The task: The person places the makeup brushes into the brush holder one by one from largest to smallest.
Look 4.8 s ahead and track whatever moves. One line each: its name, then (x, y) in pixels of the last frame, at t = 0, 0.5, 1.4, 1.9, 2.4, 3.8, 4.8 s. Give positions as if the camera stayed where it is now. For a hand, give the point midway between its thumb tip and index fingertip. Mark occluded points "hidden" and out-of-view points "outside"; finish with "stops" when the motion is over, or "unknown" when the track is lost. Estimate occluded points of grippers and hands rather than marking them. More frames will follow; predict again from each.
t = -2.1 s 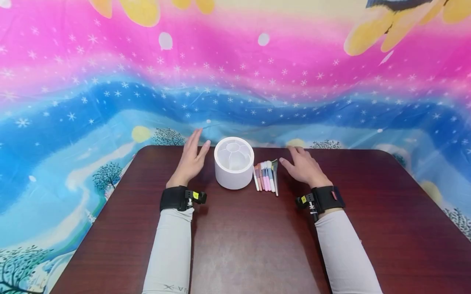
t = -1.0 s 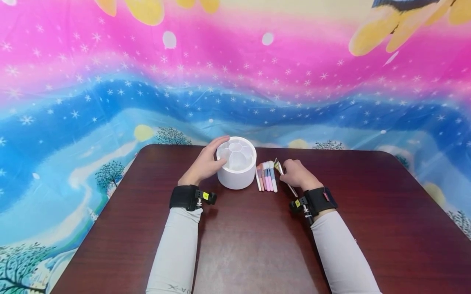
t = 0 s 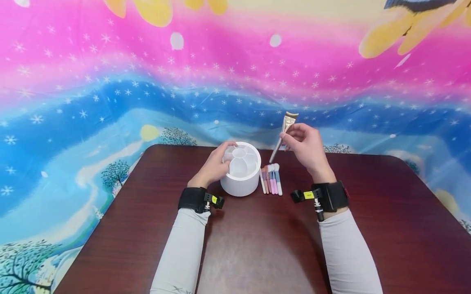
gold flat-head makeup brush: (282, 136) (273, 131) (263, 144) (258, 146) (261, 150) stops
right hand: (286, 133) (277, 129) (262, 144) (262, 144) (272, 140) (282, 169) (288, 175)

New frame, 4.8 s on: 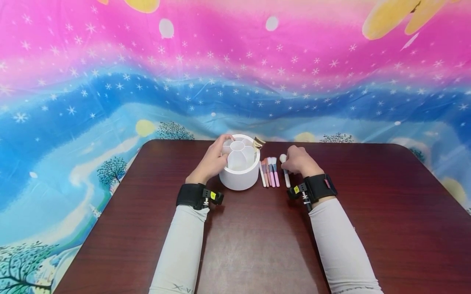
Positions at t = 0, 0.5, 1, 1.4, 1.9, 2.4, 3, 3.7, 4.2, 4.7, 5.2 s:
white-handled powder brush: (286, 171) (289, 158) (283, 141) (276, 137) (267, 137) (259, 140) (256, 146) stops
right hand: (289, 169) (292, 156) (286, 138) (280, 135) (272, 133) (263, 137) (261, 141) (280, 135) (284, 144) (281, 157) (280, 169)

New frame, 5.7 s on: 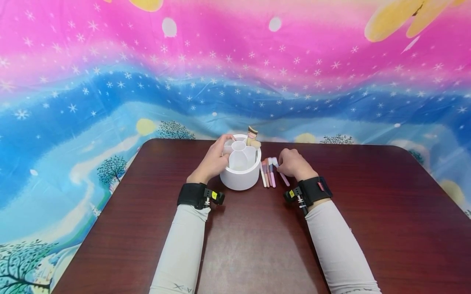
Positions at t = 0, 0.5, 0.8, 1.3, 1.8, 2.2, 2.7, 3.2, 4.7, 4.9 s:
pink makeup brush: (281, 172) (283, 171) (284, 169) (280, 150) (275, 131) (267, 134) (259, 147) (253, 157) stops
right hand: (284, 170) (285, 170) (287, 167) (281, 145) (277, 127) (271, 132) (262, 148) (268, 148) (277, 170) (278, 170)

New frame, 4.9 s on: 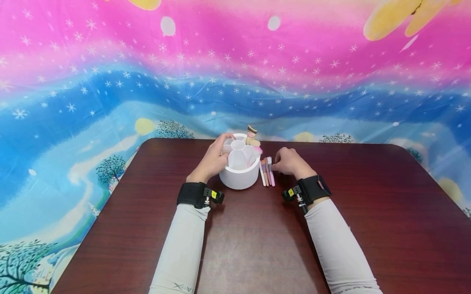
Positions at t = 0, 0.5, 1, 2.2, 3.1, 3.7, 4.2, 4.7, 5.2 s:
pink makeup brush: (271, 171) (279, 172) (283, 168) (277, 138) (258, 147) (254, 156) stops
right hand: (277, 169) (281, 172) (286, 168) (280, 137) (261, 147) (258, 155) (266, 149) (274, 152) (274, 160)

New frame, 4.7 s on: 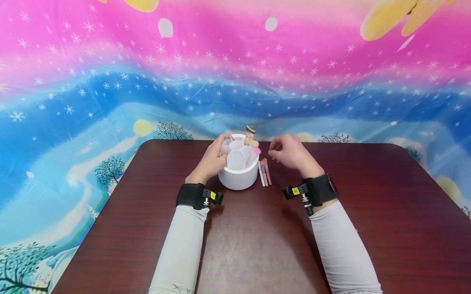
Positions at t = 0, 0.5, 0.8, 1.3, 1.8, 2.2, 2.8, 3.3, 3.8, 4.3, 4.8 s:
slim rose-brown makeup brush: (268, 172) (268, 172) (268, 172) (270, 172) (274, 171) (277, 169) (279, 155) (271, 135) (252, 148) (244, 155) (245, 166)
right hand: (272, 152) (273, 160) (271, 166) (272, 169) (278, 170) (279, 169) (281, 153) (273, 134) (254, 147) (247, 156) (253, 152)

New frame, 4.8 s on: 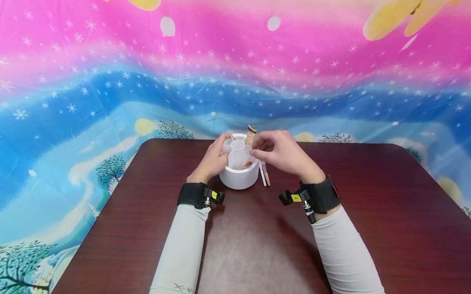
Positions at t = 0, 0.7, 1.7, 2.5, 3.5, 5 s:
small peach-handled makeup brush: (266, 173) (266, 173) (266, 173) (271, 172) (277, 158) (250, 148)
right hand: (254, 152) (270, 144) (270, 163) (272, 168) (278, 153) (253, 146)

